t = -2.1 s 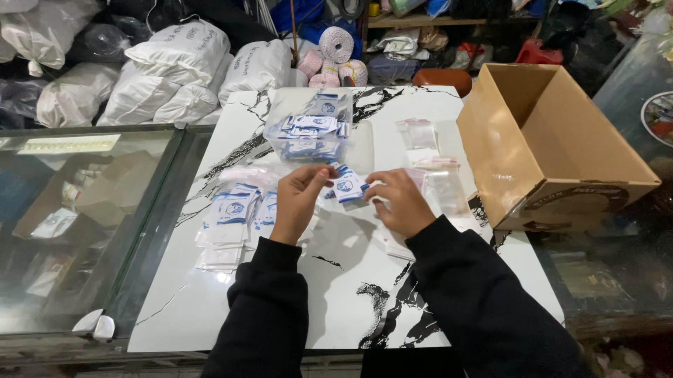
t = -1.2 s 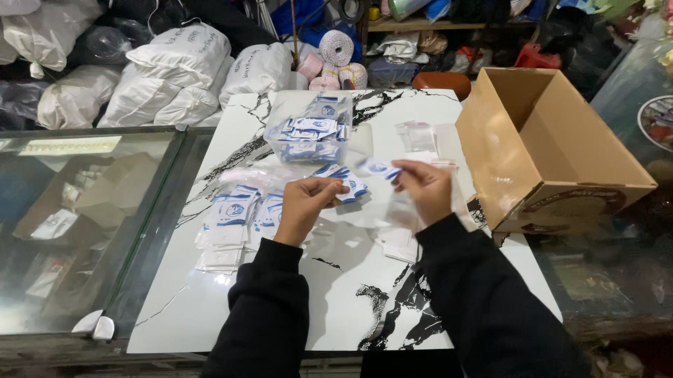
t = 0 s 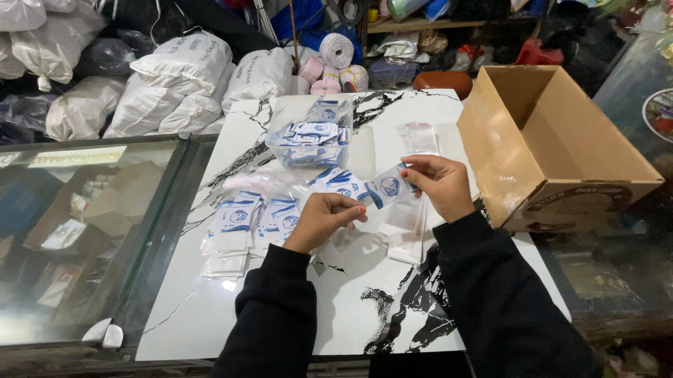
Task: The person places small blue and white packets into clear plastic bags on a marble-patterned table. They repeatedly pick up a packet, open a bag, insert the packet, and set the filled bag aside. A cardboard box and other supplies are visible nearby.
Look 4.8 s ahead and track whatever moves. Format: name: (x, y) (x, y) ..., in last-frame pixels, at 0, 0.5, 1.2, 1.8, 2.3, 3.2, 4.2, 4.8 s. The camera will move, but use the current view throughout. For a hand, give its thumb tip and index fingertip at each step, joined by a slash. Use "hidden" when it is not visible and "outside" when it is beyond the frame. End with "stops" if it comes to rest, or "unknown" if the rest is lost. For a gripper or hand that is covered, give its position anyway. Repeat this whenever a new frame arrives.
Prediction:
blue and white packet: (389, 187) (384, 196) (368, 206) (366, 213) (365, 214) (360, 225) (360, 227) (296, 206)
clear plastic bag: (341, 238) (345, 238) (349, 237) (352, 239) (353, 238) (352, 239) (354, 236) (301, 219)
left hand: (365, 212)/(364, 206) (368, 215)/(368, 213) (369, 217)/(368, 214) (373, 216)/(371, 215) (371, 215)/(369, 212) (370, 211)/(367, 212) (371, 221)/(377, 195) (307, 202)/(290, 177)
right hand: (403, 173)/(403, 160) (394, 180)/(397, 165) (386, 190)/(380, 184) (380, 192)/(378, 190) (378, 195)/(377, 192) (374, 196)/(373, 194) (377, 196)/(374, 188) (406, 179)/(407, 172)

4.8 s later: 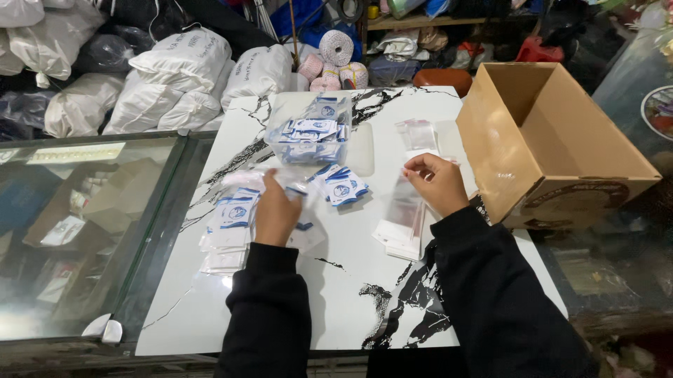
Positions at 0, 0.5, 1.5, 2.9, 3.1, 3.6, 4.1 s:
blue and white packet: (296, 202) (281, 210) (273, 216) stops
clear plastic bag: (300, 215) (283, 215) (271, 222) stops
blue and white packet: (344, 189) (344, 189) (344, 189) (344, 189) (344, 189) (344, 188) (361, 182)
clear plastic bag: (401, 210) (401, 210) (401, 211) (352, 216) (344, 223) (343, 214) (351, 220)
left hand: (306, 198)/(289, 173) (316, 217)/(267, 175) (329, 195)/(328, 174) (334, 177)/(335, 179) (329, 177)/(332, 182) (325, 174)/(326, 179) (331, 179)/(334, 188)
right hand: (405, 175)/(406, 168) (407, 178)/(405, 173) (410, 210)/(408, 198) (367, 206)/(368, 200) (361, 216)/(353, 211) (361, 199)/(352, 198) (377, 185)/(375, 184)

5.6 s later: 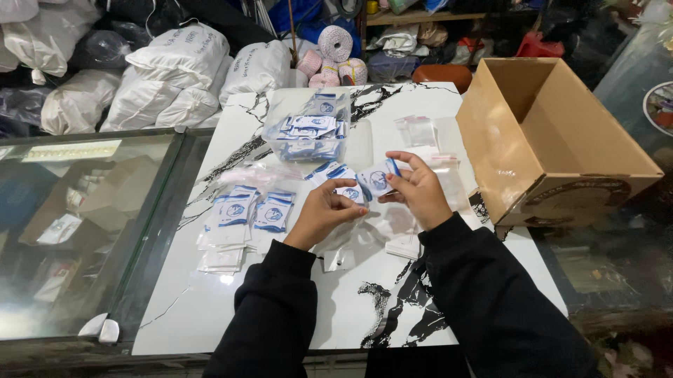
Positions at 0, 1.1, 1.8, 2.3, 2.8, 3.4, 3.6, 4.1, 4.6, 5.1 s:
blue and white packet: (379, 178) (371, 196) (361, 211) (361, 208) (359, 209) (358, 220) (357, 220) (354, 233) (343, 229) (278, 206)
clear plastic bag: (342, 239) (341, 244) (348, 234) (347, 235) (347, 234) (346, 235) (348, 234) (346, 246) (336, 243) (276, 212)
left hand: (366, 213)/(357, 187) (366, 207)/(363, 200) (366, 199)/(364, 198) (363, 208)/(364, 212) (363, 206)/(362, 212) (365, 210)/(368, 207) (367, 211)/(371, 204) (371, 228)/(372, 192) (360, 229)/(363, 187) (285, 209)/(253, 177)
right hand: (388, 175)/(390, 153) (382, 189)/(380, 164) (367, 200)/(367, 190) (374, 189)/(373, 185) (377, 182)/(375, 184) (380, 182)/(376, 183) (384, 180)/(380, 183) (380, 188)/(375, 190) (391, 175)/(388, 175) (402, 216)/(402, 198)

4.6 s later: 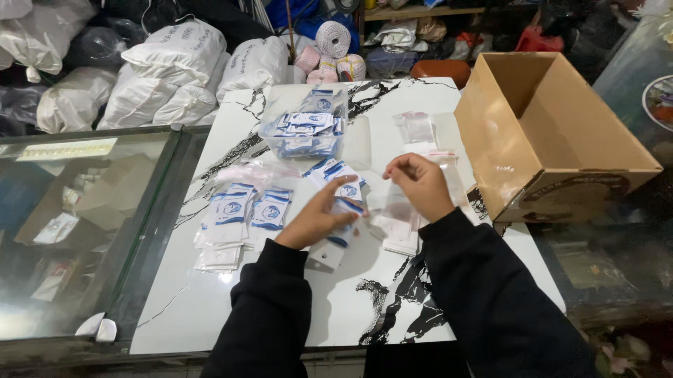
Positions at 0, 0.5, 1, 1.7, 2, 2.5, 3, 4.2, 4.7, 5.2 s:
blue and white packet: (341, 226) (276, 204) (268, 210) stops
clear plastic bag: (333, 240) (274, 209) (266, 219) stops
blue and white packet: (348, 190) (348, 190) (348, 190) (348, 190) (340, 182) (372, 157) (390, 160) (372, 174) (370, 179) (362, 194)
clear plastic bag: (397, 213) (397, 208) (377, 207) (333, 202) (329, 209) (343, 220) (338, 237) stops
left hand: (358, 226)/(361, 184) (283, 206)/(251, 175) (342, 176)/(355, 179) (319, 179)/(329, 164) (323, 179)/(330, 167) (343, 184)/(346, 183) (360, 202)/(359, 198) (358, 196)/(359, 194) (358, 195)/(359, 197) (363, 200)/(361, 205)
right hand: (389, 172)/(386, 171) (400, 213)/(400, 195) (384, 191)/(379, 175) (366, 205)/(360, 188) (365, 191)/(363, 188) (395, 166)/(393, 157) (395, 174)/(411, 134) (393, 168)/(388, 162) (390, 172)/(388, 153) (378, 185)/(379, 171)

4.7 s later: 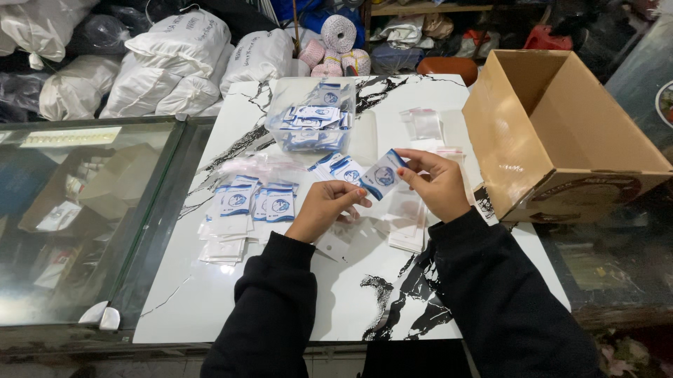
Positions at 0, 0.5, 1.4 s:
blue and white packet: (383, 175) (373, 191) (363, 205)
right hand: (398, 169)/(397, 150) (385, 182)/(386, 168) (376, 192)/(377, 186)

